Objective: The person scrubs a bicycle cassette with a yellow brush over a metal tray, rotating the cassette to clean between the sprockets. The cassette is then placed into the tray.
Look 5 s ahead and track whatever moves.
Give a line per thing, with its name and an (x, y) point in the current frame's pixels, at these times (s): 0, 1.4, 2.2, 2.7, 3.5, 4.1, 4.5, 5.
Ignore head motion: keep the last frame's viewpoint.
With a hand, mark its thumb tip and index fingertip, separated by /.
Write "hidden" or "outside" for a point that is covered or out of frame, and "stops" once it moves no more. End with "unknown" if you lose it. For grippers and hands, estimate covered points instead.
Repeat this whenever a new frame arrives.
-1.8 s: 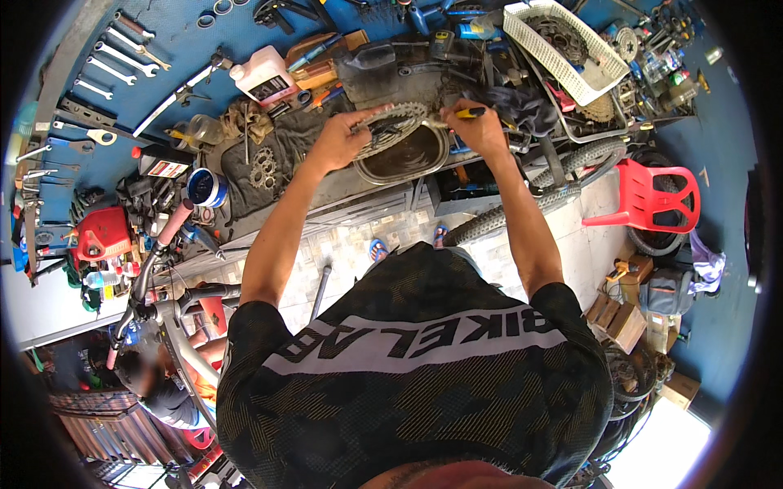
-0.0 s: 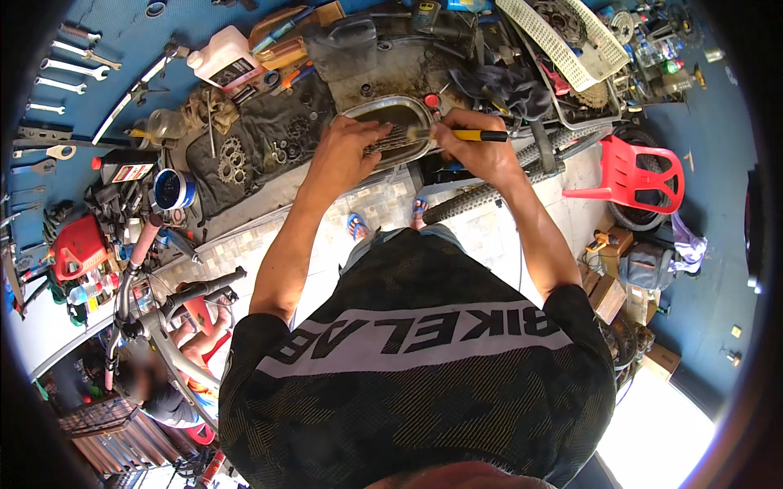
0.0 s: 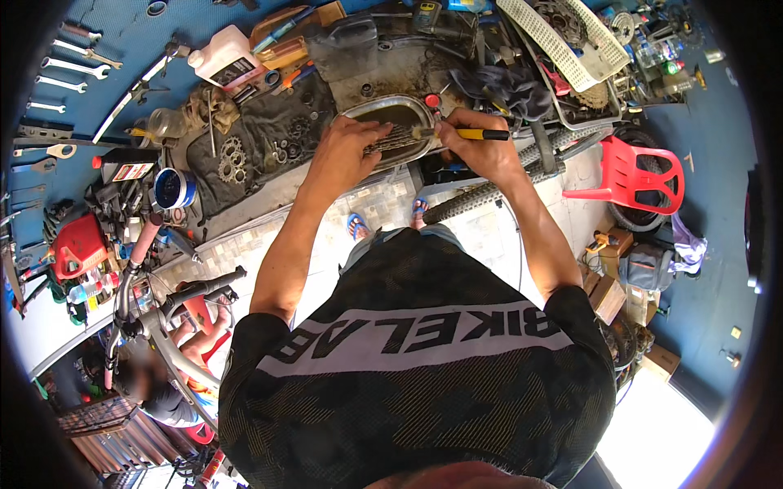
silver bicycle cassette: (391, 139) (352, 105) (363, 115) (368, 118) (382, 136) (377, 143) stops
yellow brush with black tip: (462, 133) (445, 97) (413, 92) (404, 100) (454, 105) (439, 146) (443, 142) (443, 136)
left hand: (372, 156)/(386, 125) (328, 110)/(325, 105) (344, 110)/(339, 99) (352, 110)/(346, 98) (342, 153)/(370, 127) (346, 159)/(374, 128) stops
right hand: (430, 129)/(435, 134) (422, 100)/(431, 98) (393, 87)/(392, 78) (379, 95)/(379, 84) (424, 104)/(429, 106) (413, 140)/(422, 141) (413, 138)/(424, 140) (410, 133)/(419, 135)

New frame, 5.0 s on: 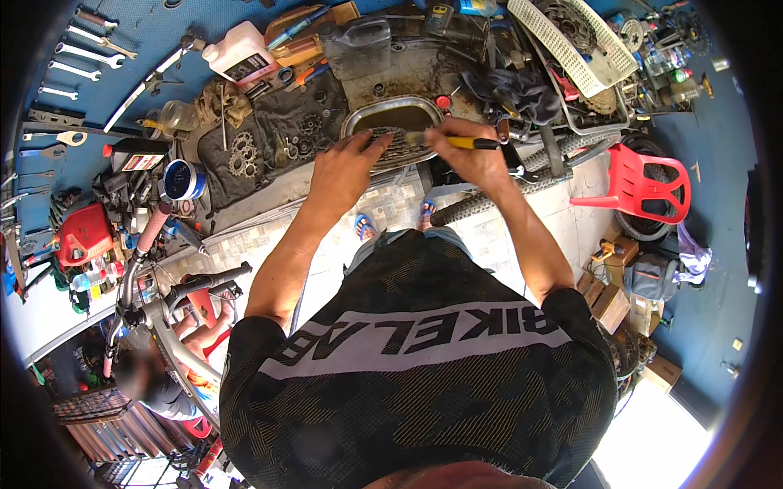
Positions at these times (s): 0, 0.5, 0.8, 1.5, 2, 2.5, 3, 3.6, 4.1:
silver bicycle cassette: (391, 147) (395, 145) (394, 145) (388, 148) (394, 142) (393, 140) (392, 124) (392, 137) (394, 139)
yellow brush with black tip: (455, 142) (461, 141) (463, 143) (432, 138) (452, 131) (446, 131) (443, 127) (447, 130) (438, 126)
left hand: (358, 162)/(387, 135) (356, 161)/(387, 134) (356, 161)/(387, 133) (358, 159)/(378, 132) (360, 150)/(376, 132) (362, 146)/(377, 127) (370, 139)/(378, 111) (354, 148)/(371, 121) (366, 156)/(378, 127)
right hand: (423, 137)/(431, 140) (432, 139)/(442, 141) (434, 141)/(445, 143) (410, 133)/(419, 132) (423, 126)/(434, 129) (420, 127)/(431, 133) (423, 136)/(425, 117) (433, 127)/(440, 122) (417, 123)/(424, 119)

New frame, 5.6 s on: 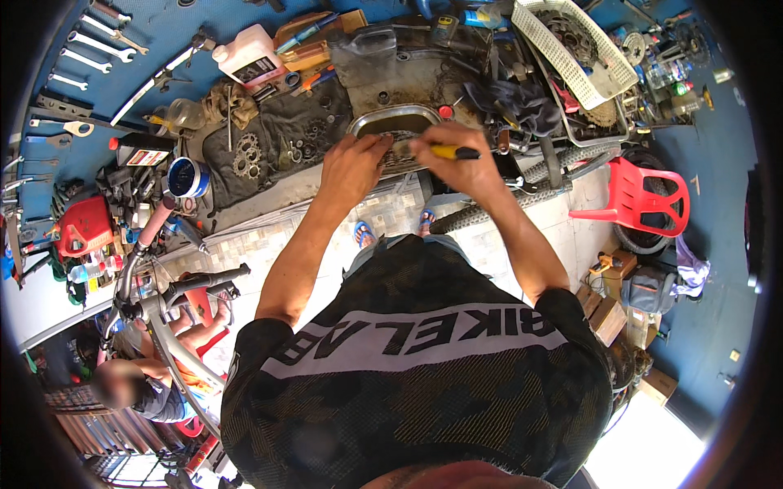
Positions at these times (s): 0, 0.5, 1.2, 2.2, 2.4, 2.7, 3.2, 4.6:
silver bicycle cassette: (396, 150) (403, 150) (404, 147) (393, 123) (397, 121) (394, 138) (389, 144) (395, 140)
yellow brush with black tip: (438, 150) (469, 141) (461, 140) (457, 127) (473, 115) (438, 124) (422, 139) (437, 141)
left hand: (374, 167)/(388, 135) (373, 164)/(387, 135) (380, 160)/(391, 132) (381, 137)/(383, 112) (364, 139)/(374, 114) (350, 155)/(369, 128) (358, 157)/(376, 128) (367, 153)/(386, 126)
right hand: (420, 145)/(427, 141) (445, 138)/(454, 137) (436, 136)/(445, 133) (441, 125)/(441, 110) (450, 114)/(449, 103) (424, 124)/(427, 114) (405, 128)/(415, 128) (417, 134)/(427, 133)

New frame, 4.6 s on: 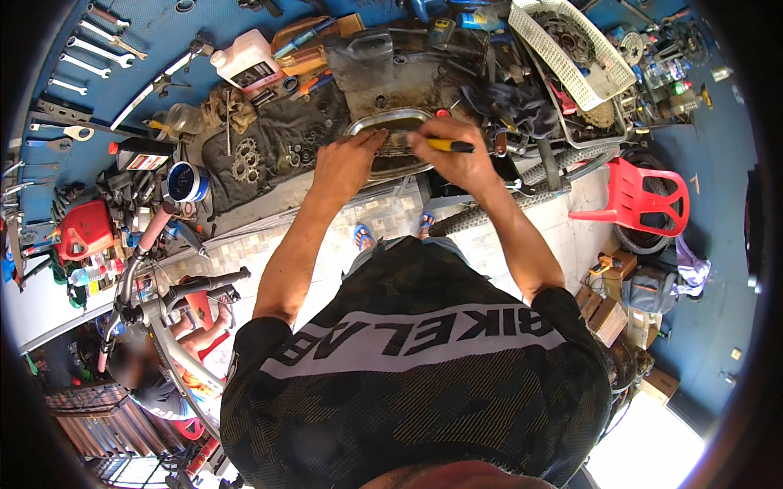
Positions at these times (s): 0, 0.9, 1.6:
silver bicycle cassette: (391, 144) (395, 143) (401, 132)
yellow brush with black tip: (433, 144) (446, 154) (469, 135)
right hand: (413, 137)/(423, 137) (424, 151)/(435, 146) (447, 140)/(448, 125)

